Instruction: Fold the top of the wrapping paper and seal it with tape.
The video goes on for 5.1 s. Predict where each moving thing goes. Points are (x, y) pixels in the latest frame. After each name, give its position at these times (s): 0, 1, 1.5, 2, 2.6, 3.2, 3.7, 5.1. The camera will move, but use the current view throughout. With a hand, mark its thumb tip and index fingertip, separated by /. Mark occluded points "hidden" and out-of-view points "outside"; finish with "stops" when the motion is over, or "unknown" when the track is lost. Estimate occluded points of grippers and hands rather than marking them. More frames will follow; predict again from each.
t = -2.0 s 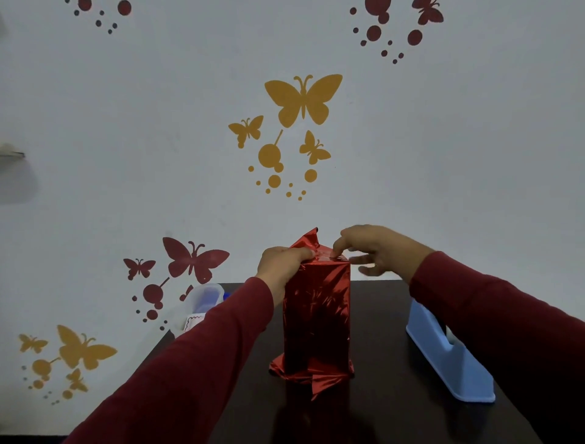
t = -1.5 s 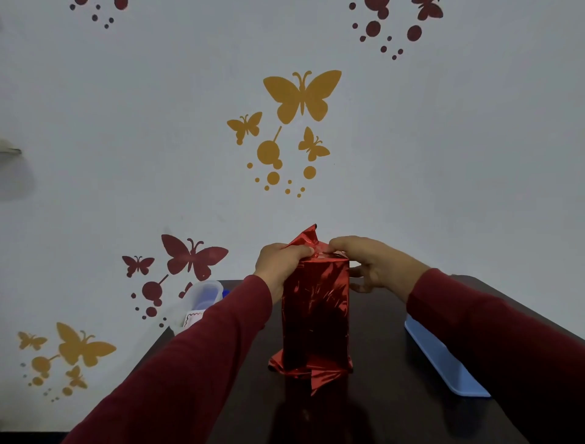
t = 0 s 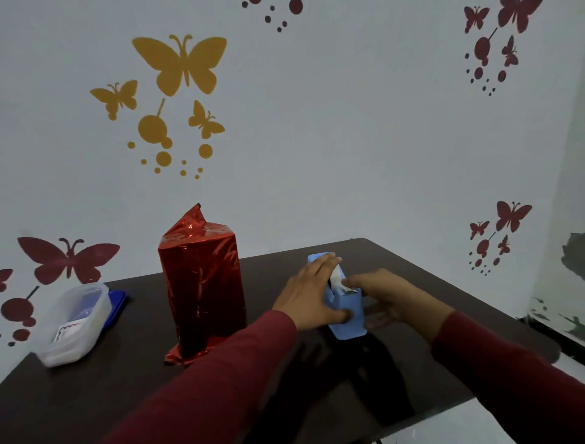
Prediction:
box wrapped in red foil paper: (204, 291) (204, 291) (204, 291) (204, 291) (204, 291) (202, 293) (203, 295) (182, 297)
piece of clear tape: hidden (352, 291) (356, 281) (308, 249) (229, 217) (187, 227) (182, 236) hidden
left hand: (352, 312)/(339, 254) (348, 325)/(337, 254) (352, 281)/(352, 277) (299, 245)/(301, 250) (175, 224)/(176, 227) (188, 265)/(164, 238) (197, 284)/(178, 259) (199, 286)/(171, 259)
right hand: (341, 288)/(349, 296) (350, 300)/(351, 307) (367, 259)/(349, 281) (320, 250)/(318, 235) (228, 219)/(237, 185) (185, 225)/(176, 199) (182, 235)/(172, 209) (155, 250)/(176, 234)

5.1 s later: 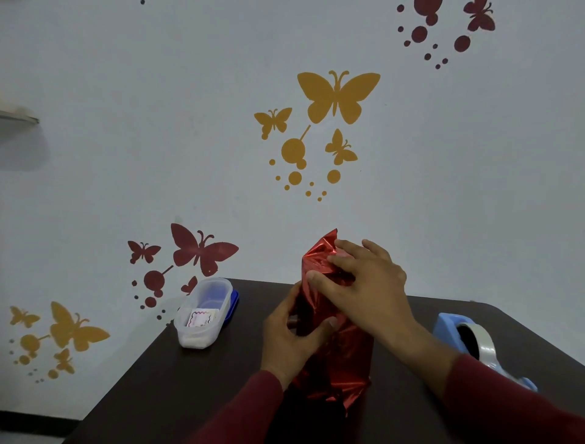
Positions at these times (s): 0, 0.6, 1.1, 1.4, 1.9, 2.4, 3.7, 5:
box wrapped in red foil paper: (336, 330) (351, 333) (356, 325) (358, 327) (359, 332) (388, 334) stops
piece of clear tape: hidden hidden hidden hidden hidden hidden (520, 383) (566, 406)
left hand: (338, 319)/(312, 281) (338, 272)/(336, 224) (375, 218)/(377, 209) (358, 252)/(357, 246) (362, 220)/(359, 219) (472, 272)/(472, 266) (500, 437)/(490, 323) (566, 407)/(571, 386)
right hand: (312, 270)/(321, 256) (352, 280)/(353, 265) (382, 288)/(355, 256) (378, 290)/(351, 260) (375, 298)/(350, 256) (471, 309)/(453, 295) (516, 391)/(509, 382) outside/(562, 403)

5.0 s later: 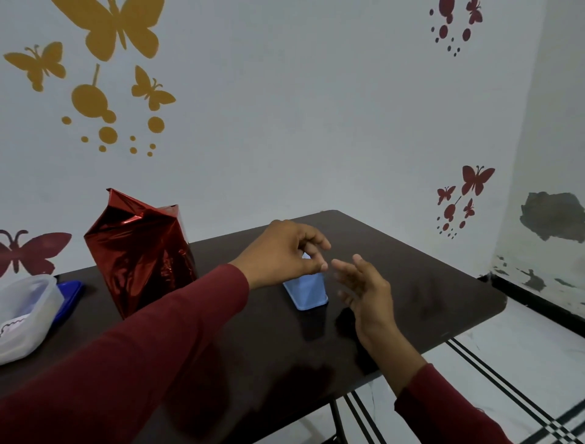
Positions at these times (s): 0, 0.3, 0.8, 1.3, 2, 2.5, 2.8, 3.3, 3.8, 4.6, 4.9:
box wrapped in red foil paper: (142, 256) (142, 256) (142, 256) (142, 256) (140, 275) (150, 278) (152, 280) (150, 280) (149, 279) (154, 280) (156, 280)
piece of clear tape: (329, 265) (323, 261) (323, 272) (202, 212) (171, 205) (165, 209) (159, 213) (156, 215) (144, 188) (143, 207) (146, 211)
left hand: (324, 265)/(327, 249) (320, 259)/(320, 244) (281, 235)/(279, 227) (129, 190)/(117, 189) (138, 192)/(133, 188) (144, 209)/(144, 205) (145, 212)/(143, 207) (124, 222)/(125, 220) stops
right hand: (353, 258)/(333, 263) (327, 273)/(338, 247) (322, 274)/(336, 247) (197, 207)/(236, 166) (162, 208)/(197, 169) (153, 188)/(193, 164) (151, 215)/(187, 168) (153, 219)/(180, 165) (144, 187)/(142, 157) (140, 204)/(129, 179) (142, 210)/(131, 184)

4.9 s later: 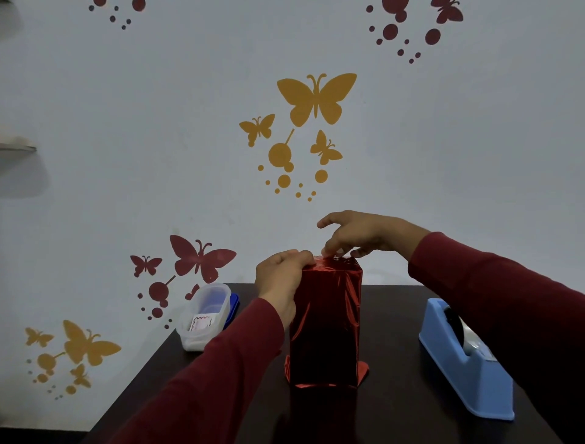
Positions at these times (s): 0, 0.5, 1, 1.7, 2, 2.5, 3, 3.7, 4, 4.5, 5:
box wrapped in red foil paper: (325, 322) (326, 321) (325, 321) (326, 325) (329, 324) (332, 322) (324, 311) (331, 307) (333, 308) (335, 303) (339, 300)
left hand: (315, 262)/(306, 257) (311, 245)/(306, 254) (313, 254)/(308, 257) (314, 259)/(313, 262) (300, 279)/(306, 269) (302, 282)/(300, 270) (289, 272)/(291, 299) (297, 258)/(305, 251) (296, 241)/(328, 229) (364, 233)/(337, 236) (375, 220)/(352, 211)
right hand: (326, 254)/(317, 229) (324, 259)/(319, 233) (336, 260)/(332, 235) (326, 258)/(321, 249) (352, 240)/(351, 237) (349, 283)/(343, 269) (367, 281)/(342, 286) (318, 329)/(340, 289) (317, 332)/(345, 288) (318, 335)/(347, 287) (320, 336)/(347, 287)

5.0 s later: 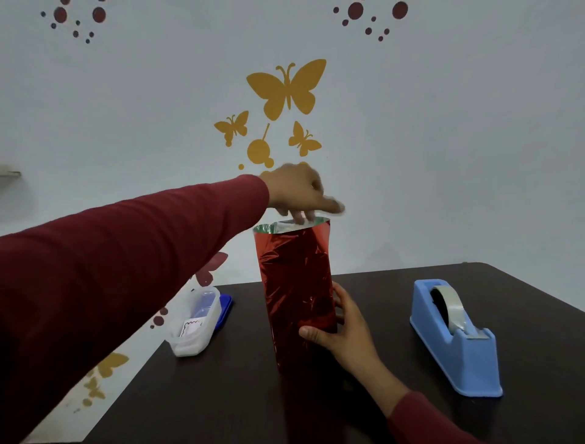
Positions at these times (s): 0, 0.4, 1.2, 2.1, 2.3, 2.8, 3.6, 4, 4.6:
piece of clear tape: hidden hidden hidden hidden hidden (470, 337) (484, 316) (432, 291) (337, 242)
left hand: (342, 208)/(321, 201) (307, 206)/(328, 192) (391, 231)/(399, 229) (487, 366)/(448, 287) (488, 367)/(447, 289) (482, 367)/(447, 293) (481, 319)/(478, 300) (427, 286)/(427, 273) (285, 199)/(284, 191)
right hand: (299, 331)/(327, 279) (300, 330)/(329, 278) (376, 303)/(383, 282) (454, 321)/(455, 331) (455, 306)/(449, 314) (465, 339)/(462, 336) (509, 296)/(464, 301) (452, 279)/(429, 291) (339, 239)/(347, 210)

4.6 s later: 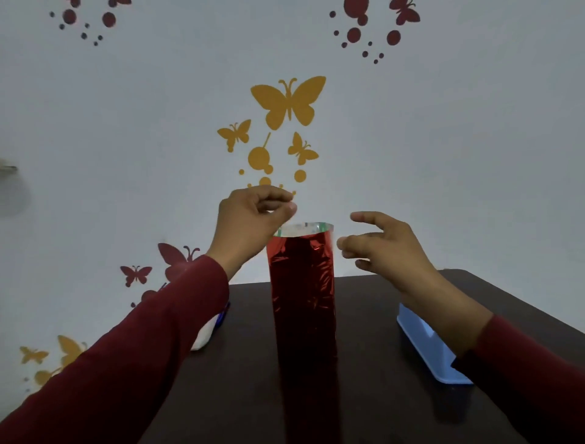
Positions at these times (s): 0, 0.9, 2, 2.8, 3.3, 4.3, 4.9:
piece of clear tape: (339, 244) (341, 223) (300, 250) (300, 246) (298, 247) hidden hidden
left hand: (295, 205)/(294, 198) (300, 259)/(295, 244) (300, 261)/(297, 243) (299, 266)/(296, 245) (299, 267)/(297, 245) (408, 290)/(410, 286) (463, 358)/(445, 287)
right hand: (342, 242)/(348, 217) (337, 223)/(348, 217) (301, 248)/(312, 225) (296, 247)/(319, 222) (296, 250)/(316, 221) (451, 299)/(464, 313) (433, 308)/(435, 314)

